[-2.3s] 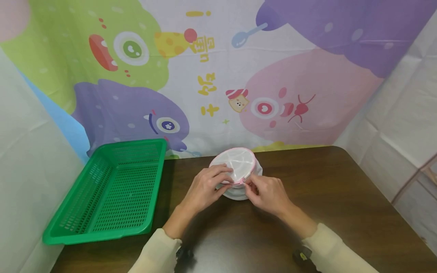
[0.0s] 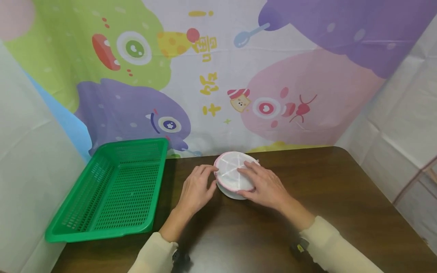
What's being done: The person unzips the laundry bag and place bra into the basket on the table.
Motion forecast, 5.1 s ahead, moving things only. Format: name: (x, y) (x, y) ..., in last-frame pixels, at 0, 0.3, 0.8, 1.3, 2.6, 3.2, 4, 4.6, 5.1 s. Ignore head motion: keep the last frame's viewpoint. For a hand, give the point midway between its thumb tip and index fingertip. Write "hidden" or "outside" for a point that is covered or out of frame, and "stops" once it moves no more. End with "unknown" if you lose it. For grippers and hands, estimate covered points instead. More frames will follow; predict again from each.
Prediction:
white mesh laundry bag with pink zipper: (235, 175) (235, 175) (235, 175) (235, 174) (236, 183) stops
left hand: (215, 173) (217, 174) (220, 181) (220, 178) (225, 177) (218, 173) (220, 177) (218, 176) (217, 175)
right hand: (235, 179) (238, 179) (241, 180) (243, 182) (243, 175) (258, 157) (269, 145) (264, 162) (264, 163)

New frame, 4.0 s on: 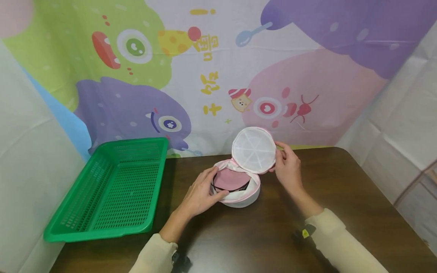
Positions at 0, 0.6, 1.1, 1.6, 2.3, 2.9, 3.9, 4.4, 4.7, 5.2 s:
white mesh laundry bag with pink zipper: (238, 185) (237, 185) (237, 185) (237, 185) (244, 188) (246, 190) stops
pink and black bra: (231, 180) (231, 180) (231, 180) (231, 180) (231, 180) (241, 180) stops
left hand: (220, 177) (218, 176) (217, 175) (215, 174) (220, 177) (232, 182) (234, 186) (232, 181) stops
right hand: (270, 146) (265, 163) (264, 163) (263, 163) (259, 172) (256, 177) (256, 177) (258, 176) stops

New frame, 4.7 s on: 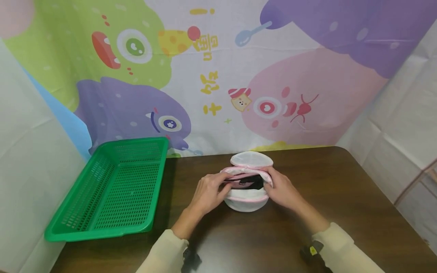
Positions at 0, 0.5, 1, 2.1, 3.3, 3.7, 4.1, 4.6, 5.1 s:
pink and black bra: (242, 180) (242, 180) (245, 182) (242, 176) (242, 162) (241, 155) (239, 154) (234, 148) (228, 144)
left hand: (229, 179) (231, 178) (235, 182) (232, 175) (230, 163) (228, 157) (226, 156) (222, 150) (219, 146)

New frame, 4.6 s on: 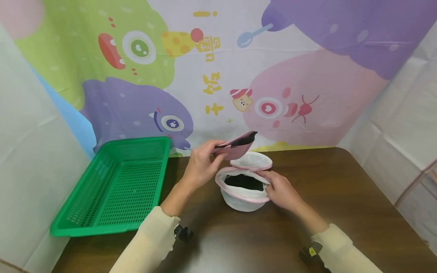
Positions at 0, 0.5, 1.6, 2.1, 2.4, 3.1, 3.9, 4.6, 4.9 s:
pink and black bra: (235, 147) (230, 143) (217, 147) (207, 148) (197, 149) (173, 151) (148, 152) (140, 147) (140, 149)
left hand: (224, 149) (220, 145) (207, 149) (198, 151) (187, 153) (165, 156) (141, 157) (135, 151) (136, 152)

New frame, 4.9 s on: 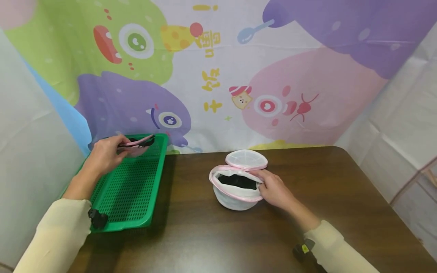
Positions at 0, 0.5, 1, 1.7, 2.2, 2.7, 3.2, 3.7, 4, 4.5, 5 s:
pink and black bra: (137, 146) (140, 162) (139, 173) (136, 185) stops
left hand: (133, 148) (134, 166) (134, 178) (133, 188) (134, 186) (140, 170) (154, 158) (164, 161) (169, 161) (176, 161) (186, 162)

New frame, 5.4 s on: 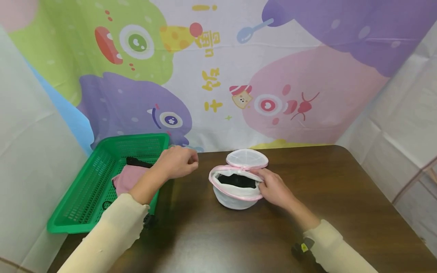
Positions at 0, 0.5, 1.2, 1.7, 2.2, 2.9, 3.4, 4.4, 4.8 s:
black fabric garment: (237, 180) (237, 180) (237, 180) (237, 180) (237, 180) (242, 188) stops
left hand: (195, 163) (208, 165) (222, 168) (228, 170) (231, 181) (233, 194) (235, 197) (235, 192) (234, 190)

